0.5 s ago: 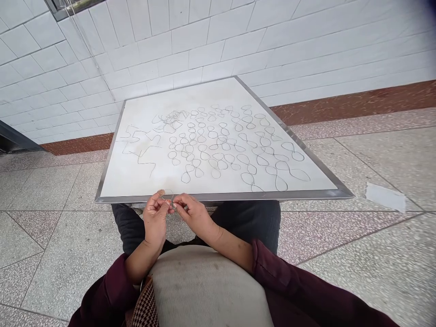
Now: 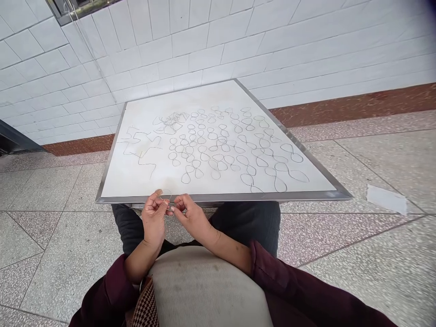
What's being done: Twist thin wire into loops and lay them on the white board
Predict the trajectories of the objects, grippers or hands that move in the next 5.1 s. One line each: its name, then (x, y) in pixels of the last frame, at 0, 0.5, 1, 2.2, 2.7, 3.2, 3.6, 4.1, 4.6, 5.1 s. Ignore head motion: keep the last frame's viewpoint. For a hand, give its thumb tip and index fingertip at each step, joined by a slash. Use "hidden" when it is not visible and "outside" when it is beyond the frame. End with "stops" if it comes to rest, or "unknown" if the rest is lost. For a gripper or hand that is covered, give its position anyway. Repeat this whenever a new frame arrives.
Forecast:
thin wire twisted into loops: (170, 201) (166, 201) (166, 201) hidden (163, 157) stops
thin bent wire strand: (146, 162) (146, 162) (146, 162) (146, 162) (157, 148) (149, 169) (146, 171) (124, 174) (124, 180) (155, 199)
right hand: (173, 208)/(175, 207) (175, 210)/(171, 212) (175, 207)/(171, 209) (197, 222)/(198, 227) (195, 220)/(195, 224) (195, 222)/(195, 226) (197, 225)/(196, 229) (196, 226)/(196, 230) (189, 222)/(190, 228) (169, 191)/(164, 190)

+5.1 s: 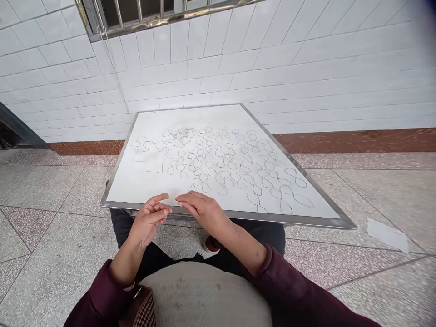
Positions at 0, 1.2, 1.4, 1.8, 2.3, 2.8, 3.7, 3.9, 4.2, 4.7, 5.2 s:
thin bent wire strand: (172, 206) (182, 210) (183, 210) (180, 205) (175, 204) (173, 206) (177, 202) (179, 202) (183, 199) (187, 191) (184, 192)
left hand: (169, 210)/(168, 196) (180, 219)/(177, 194) (181, 217)/(175, 193) (175, 208)/(160, 185) (175, 210)/(157, 187) (173, 208)/(163, 190) (177, 215)/(184, 200) (178, 216)/(185, 203) (180, 206)/(182, 190) (185, 192)/(177, 177) (182, 192)/(173, 179)
right hand: (180, 201)/(174, 200) (189, 204)/(187, 211) (189, 204)/(187, 212) (185, 202)/(184, 210) (177, 210)/(171, 209) (176, 215)/(173, 217) (180, 207)/(182, 220) (182, 205)/(184, 214) (186, 198)/(187, 205) (191, 187)/(191, 195) (189, 191)/(190, 195)

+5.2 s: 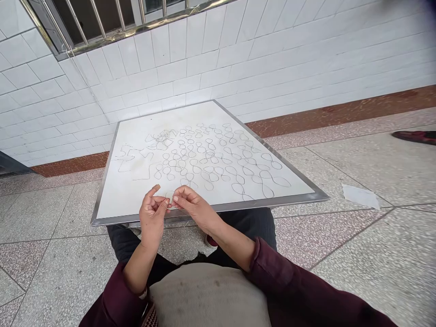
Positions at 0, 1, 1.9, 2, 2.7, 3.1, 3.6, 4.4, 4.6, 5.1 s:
thin bent wire strand: (171, 197) (172, 197) (172, 200) (172, 200) (174, 200) (173, 204) (175, 204) (176, 211) stops
left hand: (168, 198)/(159, 186) (170, 201)/(159, 191) (172, 203)/(162, 193) (172, 203)/(162, 193) (171, 204)/(162, 192) (173, 207)/(164, 193) (177, 209)/(168, 194) (179, 215)/(170, 196) stops
right hand: (173, 196)/(176, 199) (173, 198)/(176, 203) (176, 196)/(176, 199) (176, 197)/(176, 199) (175, 198)/(179, 201) (174, 200)/(171, 200) (174, 201)/(173, 205) (175, 212)/(175, 222) (174, 214)/(174, 223) (174, 213)/(177, 221)

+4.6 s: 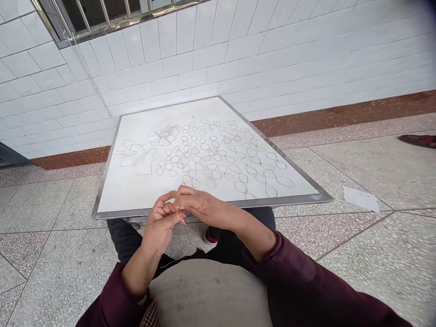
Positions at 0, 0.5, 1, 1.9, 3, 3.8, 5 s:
thin bent wire strand: (179, 207) (178, 206) (172, 200) (159, 200) (157, 197) (163, 197) (176, 202)
left hand: (183, 211)/(175, 194) (183, 213)/(174, 191) (167, 202)/(157, 186) (155, 198)/(142, 187) (153, 197)/(141, 188) (160, 198)/(150, 188) (171, 205)/(170, 198)
right hand: (177, 210)/(176, 218) (177, 208)/(180, 217) (179, 193)/(176, 202) (174, 219)/(167, 221) (170, 212)/(172, 219) (171, 215)/(172, 203) (181, 195)/(178, 197)

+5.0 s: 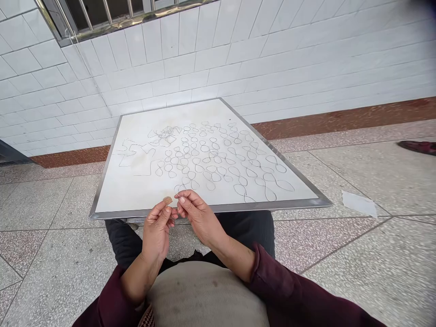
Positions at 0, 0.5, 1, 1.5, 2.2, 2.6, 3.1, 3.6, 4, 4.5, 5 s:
thin bent wire strand: (174, 203) (177, 206) (174, 212) (174, 217) (173, 218) (174, 219) (174, 218) (174, 218) (172, 216) (173, 217) (174, 218)
left hand: (170, 207)/(168, 199) (176, 211)/(175, 200) (175, 215)/(170, 198) (178, 220)/(170, 198) (175, 216)/(164, 198) (175, 215)/(166, 198) (175, 214)/(165, 198) (175, 214)/(166, 200) (173, 213)/(166, 200) (174, 214)/(167, 201) (177, 216)/(170, 203)
right hand: (180, 197)/(176, 198) (180, 197)/(180, 202) (177, 204)/(178, 207) (177, 216)/(175, 220) (175, 217)/(170, 212) (175, 220)/(168, 215) (175, 215)/(176, 217) (176, 217)/(178, 221) (177, 213)/(175, 216) (177, 213)/(173, 215) (177, 218)/(174, 215)

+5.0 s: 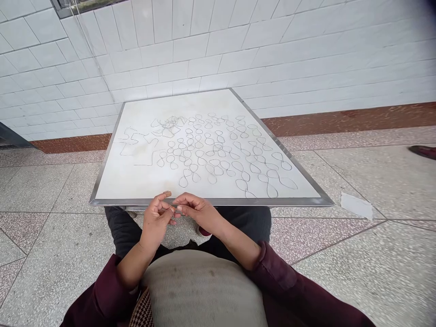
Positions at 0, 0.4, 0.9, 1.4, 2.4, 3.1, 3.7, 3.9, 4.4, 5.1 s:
thin bent wire strand: (174, 208) (173, 208) (173, 208) (171, 209) (170, 215) (165, 217) (163, 219) (163, 212) (174, 201) (176, 205)
left hand: (177, 205)/(170, 193) (176, 206)/(171, 194) (177, 210)/(173, 196) (177, 211)/(170, 193) (183, 227)/(176, 200) (177, 228)/(167, 202) (172, 228)/(164, 204) (170, 217)/(161, 197) (176, 202)/(170, 189) (178, 204)/(171, 187)
right hand: (177, 207)/(174, 205) (177, 208)/(174, 206) (177, 207)/(174, 211) (178, 207)/(167, 208) (176, 219)/(174, 223) (169, 221)/(171, 229) (167, 220)/(168, 227) (167, 208)/(165, 210) (176, 198)/(174, 200) (178, 202)/(175, 200)

